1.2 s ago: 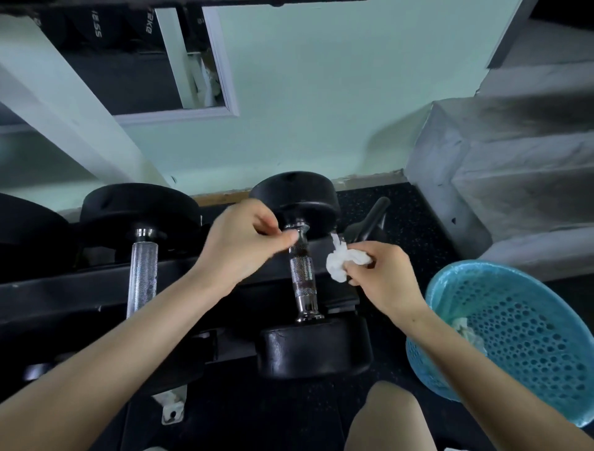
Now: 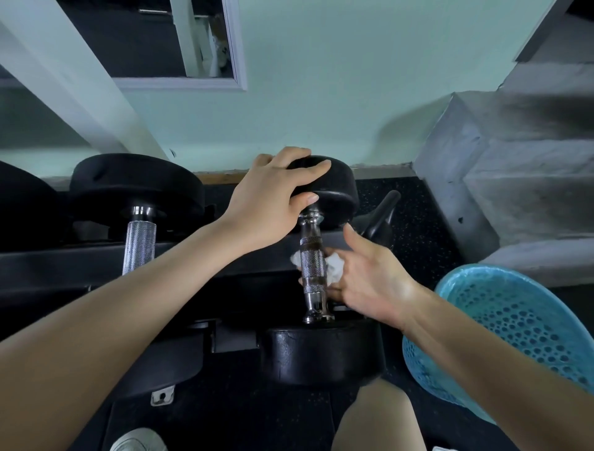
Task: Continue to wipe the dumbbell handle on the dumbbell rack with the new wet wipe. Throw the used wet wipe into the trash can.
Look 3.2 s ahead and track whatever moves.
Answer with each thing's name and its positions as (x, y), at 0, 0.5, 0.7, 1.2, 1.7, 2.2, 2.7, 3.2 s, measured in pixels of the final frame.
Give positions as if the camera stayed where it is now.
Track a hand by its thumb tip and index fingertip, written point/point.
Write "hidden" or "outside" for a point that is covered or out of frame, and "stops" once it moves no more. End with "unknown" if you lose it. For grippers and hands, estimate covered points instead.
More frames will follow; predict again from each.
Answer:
crumpled white wet wipe: (327, 267) (331, 277) (329, 262) (327, 256) (296, 262) (349, 302) (521, 327) (474, 352)
left hand: (312, 188)/(329, 154) (311, 189)/(327, 156) (311, 189)/(327, 156) (311, 189)/(327, 156) (312, 191)/(328, 157) (312, 190)/(328, 158) (318, 210)/(326, 158) (313, 202)/(325, 162)
right hand: (339, 224)/(296, 253) (337, 244)/(311, 250) (322, 226)/(298, 236) (311, 280)/(319, 220) (317, 281)/(325, 215) (351, 313)/(329, 265) (545, 333)/(521, 301) (478, 327)/(477, 323)

